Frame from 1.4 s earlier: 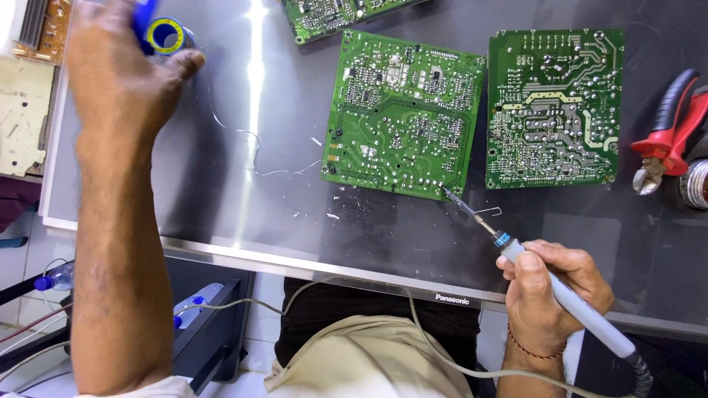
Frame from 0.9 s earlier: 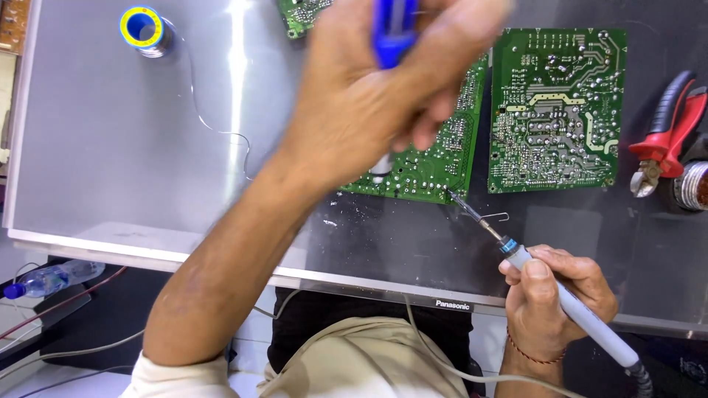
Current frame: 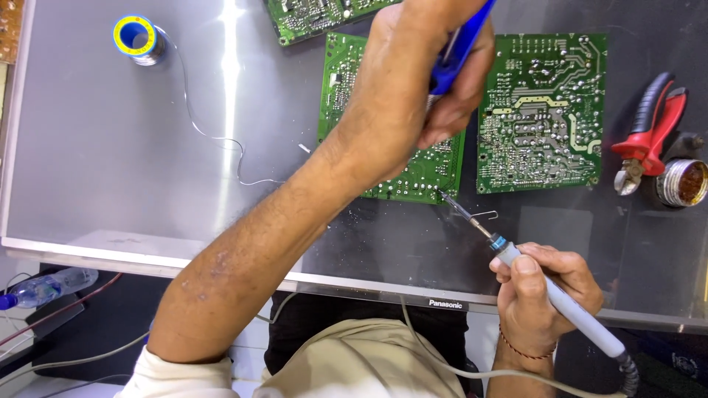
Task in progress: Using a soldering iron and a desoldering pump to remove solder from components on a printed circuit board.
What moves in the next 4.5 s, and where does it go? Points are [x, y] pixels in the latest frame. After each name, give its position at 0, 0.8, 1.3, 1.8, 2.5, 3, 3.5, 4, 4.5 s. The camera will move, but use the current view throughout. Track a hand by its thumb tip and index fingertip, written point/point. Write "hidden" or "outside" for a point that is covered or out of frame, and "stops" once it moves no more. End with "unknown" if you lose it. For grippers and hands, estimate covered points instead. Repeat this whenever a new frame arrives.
blue desoldering pump: [446, 73] [454, 65] [459, 83] [457, 84] [459, 86] stops
light green circuit board: [393, 119] [393, 119] [393, 119] [393, 119] [393, 119] [393, 119] [393, 119] [372, 120] [376, 121]
left hand: outside/[457, 99] [478, 57]/[480, 33] [504, 106]/[487, 36] [498, 95]/[486, 31] [500, 99]/[487, 40] [500, 101]/[488, 41] [501, 102]/[487, 51] [499, 102]/[485, 60] [502, 107]/[487, 67]

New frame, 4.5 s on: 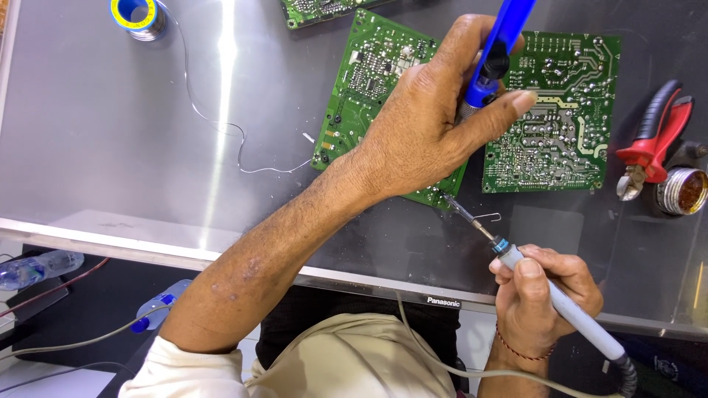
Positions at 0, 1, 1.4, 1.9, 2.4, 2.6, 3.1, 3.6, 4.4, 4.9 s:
grey-handled soldering iron: [541, 284] [539, 285] [539, 285] [539, 283] [539, 283] [539, 283] [558, 291] [540, 288] stops
blue desoldering pump: [486, 83] [486, 84] [488, 84] [489, 98] [469, 106] [471, 107] [457, 101] [433, 89] [443, 95] [444, 97]
light green circuit board: [398, 109] [398, 109] [400, 110] [410, 113] stops
left hand: [529, 102]/[514, 59] [527, 100]/[520, 46] [531, 102]/[517, 63] [533, 118]/[515, 76] [513, 123]/[486, 85] [515, 124]/[484, 90] [495, 108]/[471, 93] [473, 93]/[453, 71] [485, 103]/[462, 76] [483, 106]/[460, 74]
right hand: [526, 260]/[532, 261] [526, 262]/[527, 259] [526, 260]/[529, 260] [524, 258]/[526, 257] [526, 259]/[526, 259] [524, 258]/[527, 257] [547, 270]/[550, 270] [525, 263]/[529, 263] [519, 258]/[520, 261] [519, 261]/[522, 262]

